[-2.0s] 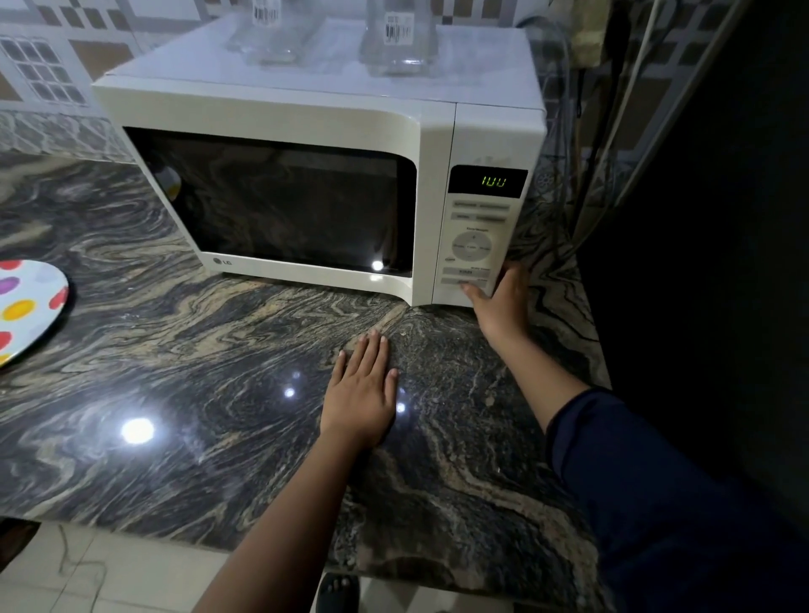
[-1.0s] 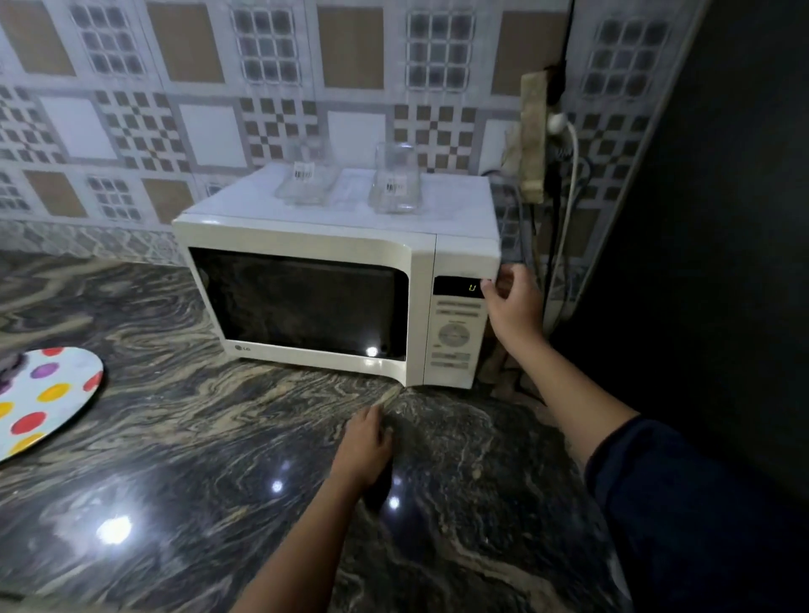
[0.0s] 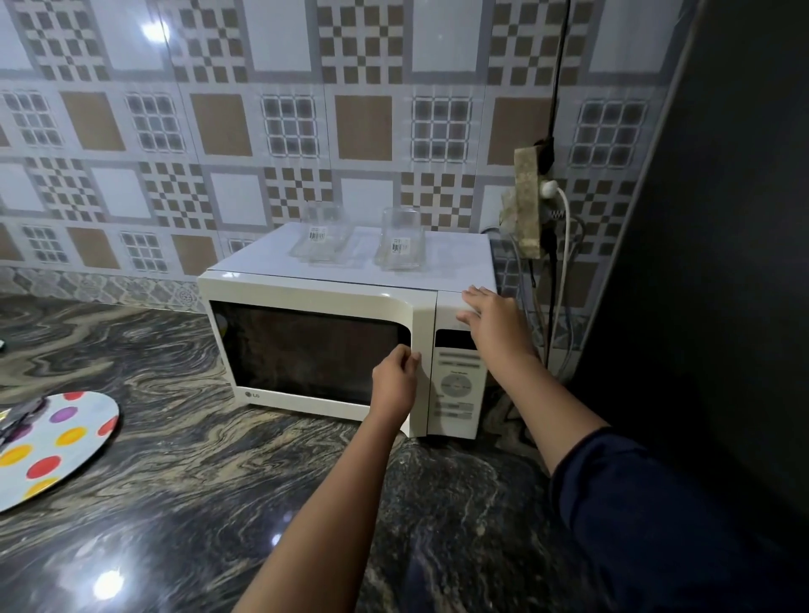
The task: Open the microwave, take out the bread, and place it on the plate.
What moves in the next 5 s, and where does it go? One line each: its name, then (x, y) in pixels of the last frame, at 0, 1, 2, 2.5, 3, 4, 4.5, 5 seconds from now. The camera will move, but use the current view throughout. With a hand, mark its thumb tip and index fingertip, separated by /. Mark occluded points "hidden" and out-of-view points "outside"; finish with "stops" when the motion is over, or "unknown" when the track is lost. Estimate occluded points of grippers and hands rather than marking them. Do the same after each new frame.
white microwave door with dark window: (319, 354) (285, 389) (107, 439) (111, 427) stops
polka-dot plate: (40, 445) (40, 445) (40, 445) (40, 445) (40, 445) (49, 467) (37, 470) outside
metal tongs: (18, 420) (18, 420) (18, 420) (18, 420) (18, 420) (18, 420) outside outside
left hand: (414, 353)/(412, 372) (330, 448)/(344, 450) outside/(2, 540) outside outside outside outside outside
right hand: (472, 309)/(470, 289) (415, 331)/(443, 309) outside outside outside (97, 455)/(105, 450) (76, 455)/(97, 438) outside

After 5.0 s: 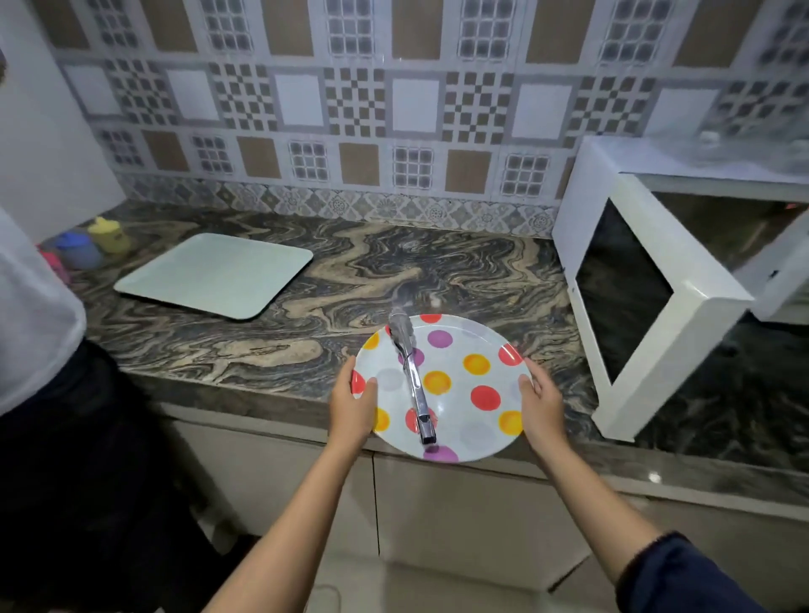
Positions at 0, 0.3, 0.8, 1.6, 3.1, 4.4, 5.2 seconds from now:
polka-dot plate: (441, 387) (487, 496) outside outside (745, 376) stops
metal tongs: (413, 377) (449, 481) outside outside (722, 366) (766, 333) (754, 288)
left hand: (372, 380)/(370, 355) (398, 480)/(384, 442) (587, 610)/(567, 544) (758, 441)/(739, 411) (687, 366)/(664, 350) (739, 283)/(723, 300) (724, 257)/(718, 250)
right hand: (522, 376)/(517, 358) (596, 493)/(587, 462) outside outside outside (766, 341)/(783, 338) (792, 318)/(787, 338)

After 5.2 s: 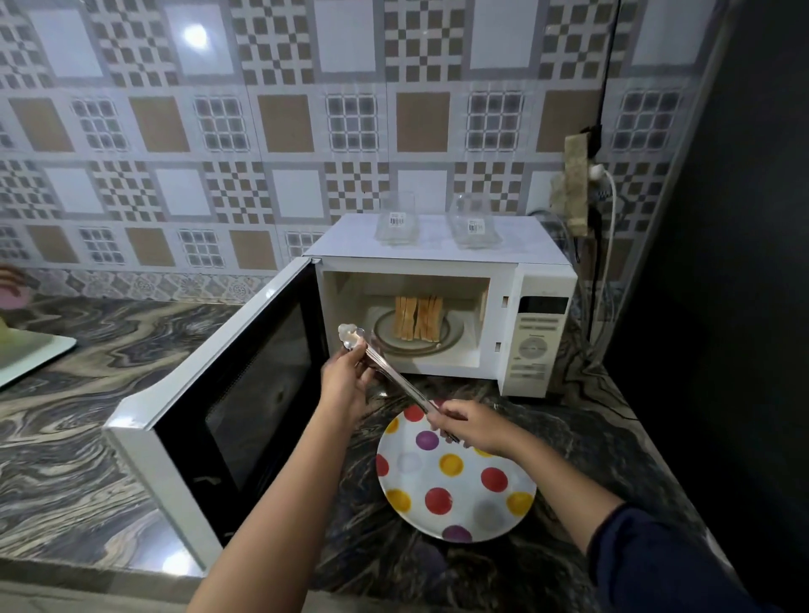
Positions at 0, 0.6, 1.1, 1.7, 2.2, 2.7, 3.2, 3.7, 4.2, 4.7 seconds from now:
metal tongs: (394, 377) (409, 375) (405, 332) (402, 316) (400, 326) (405, 325) (401, 331) (415, 361) (499, 465) (509, 474)
stack of bread slices: (404, 319) (404, 319) (404, 319) (404, 319) (405, 313) (403, 312) (396, 319) (407, 333) (487, 442) (490, 449)
left hand: (367, 344)/(369, 336) (358, 410)/(357, 407) (354, 454)/(346, 424) (356, 460)/(348, 437) (358, 468)/(350, 449) (358, 467)/(350, 444) (359, 470)/(352, 450) (355, 465)/(347, 450) (356, 480)/(354, 449) (360, 483)/(353, 452)
right hand: (425, 410)/(432, 431) (420, 397)/(437, 407) (400, 348)/(431, 337) (397, 334)/(426, 320) (388, 337)/(411, 338) (397, 338)/(411, 337) (396, 348)/(409, 351) (413, 380)/(428, 384) (494, 506)/(517, 513) (510, 512)/(536, 514)

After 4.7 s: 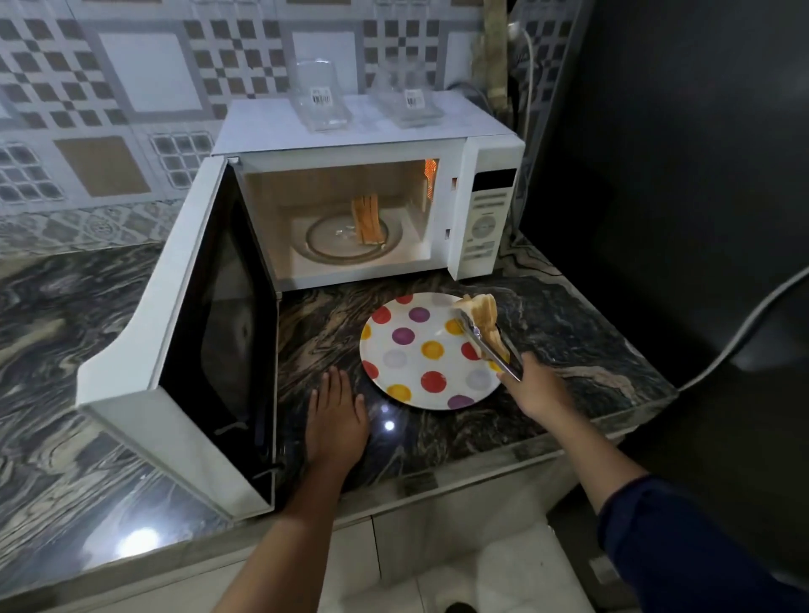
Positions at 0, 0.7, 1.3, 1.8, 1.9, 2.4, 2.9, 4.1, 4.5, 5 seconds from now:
metal tongs: (490, 341) (494, 328) (401, 248) (374, 228) (371, 226) (373, 224) (393, 237) (466, 366) (497, 392) (473, 262)
stack of bread slices: (367, 219) (367, 219) (367, 219) (367, 219) (369, 213) (372, 214) (389, 220) (456, 336) stops
left hand: (358, 391)/(337, 367) (359, 395)/(337, 371) (353, 362)/(333, 342) (349, 345)/(328, 327) (348, 346)/(328, 327) (348, 347)/(329, 328) (355, 364)/(330, 346) (389, 427)/(352, 399) (410, 452)/(379, 429) (451, 241)/(453, 252)
right hand: (500, 370)/(517, 366) (502, 359)/(527, 356) (410, 272)/(432, 266) (376, 241)/(391, 242) (373, 242)/(391, 237) (387, 238)/(393, 238) (404, 253)/(414, 254) (471, 386)/(493, 377) (503, 422)/(528, 405) (503, 309)/(502, 297)

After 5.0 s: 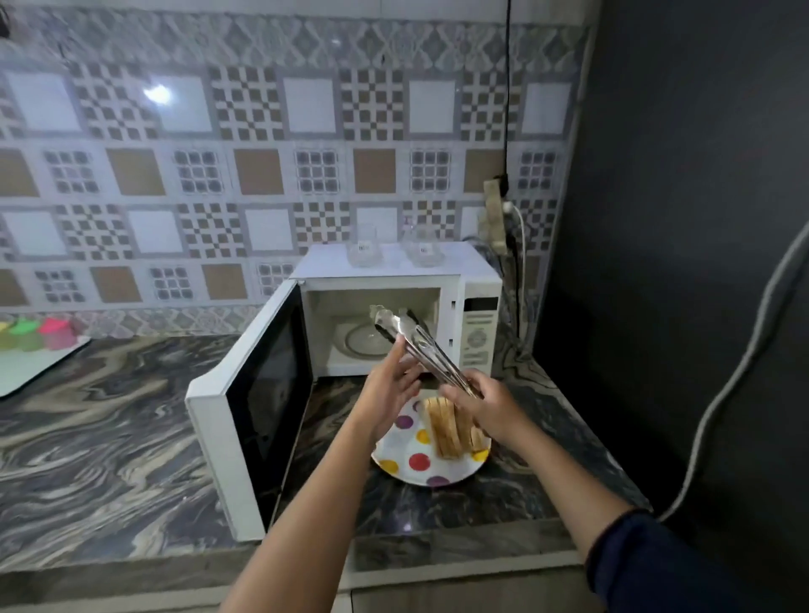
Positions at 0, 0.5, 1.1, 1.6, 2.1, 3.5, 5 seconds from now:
metal tongs: (426, 353) (415, 278) (390, 269) (397, 269) (417, 274) (393, 421) (409, 441)
left hand: (407, 337)/(421, 348) (400, 264)/(405, 266) (369, 258)/(367, 258) (389, 262)/(389, 260) (399, 264)/(404, 265) (348, 453)/(339, 437) (363, 442)/(354, 434)
right hand: (441, 385)/(445, 379) (436, 300)/(435, 295) (440, 289)/(442, 286) (421, 285)/(416, 290) (435, 289)/(427, 294) (402, 433)/(403, 427) (494, 411)/(492, 410)

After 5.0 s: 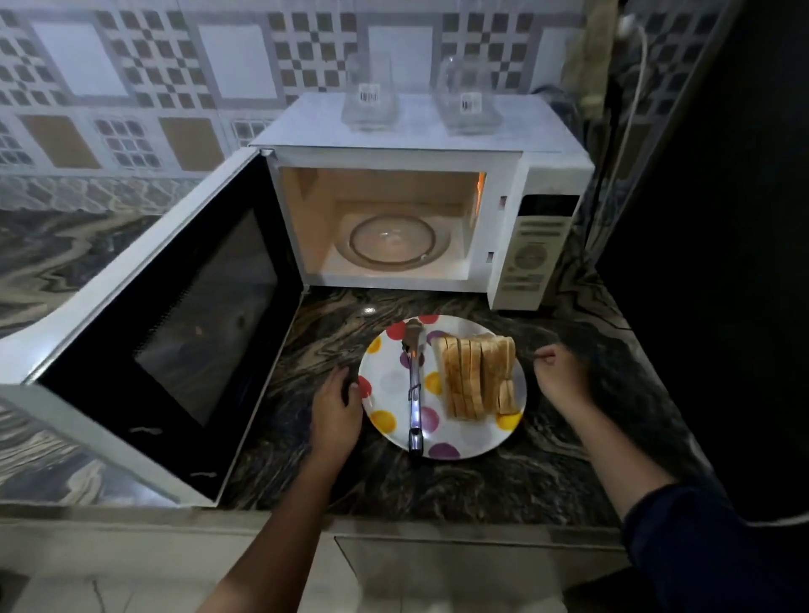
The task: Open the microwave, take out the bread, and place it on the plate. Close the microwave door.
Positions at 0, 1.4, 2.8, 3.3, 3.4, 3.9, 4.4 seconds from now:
polka-dot plate: (441, 387) (436, 390) outside outside outside (13, 380) (32, 372)
metal tongs: (415, 386) (409, 387) hidden outside outside outside outside
stack of bread slices: (498, 374) (501, 380) outside outside outside (115, 367) (140, 378)
stack of bread slices: (460, 377) (463, 378) outside outside outside outside outside
left hand: (353, 384)/(345, 369) (349, 378)/(339, 362) outside outside outside outside outside/(19, 357)
right hand: (537, 361)/(535, 356) (526, 364)/(521, 350) outside (26, 448)/(33, 427) (50, 417)/(55, 400) (141, 358)/(151, 357) (155, 363)/(164, 362)

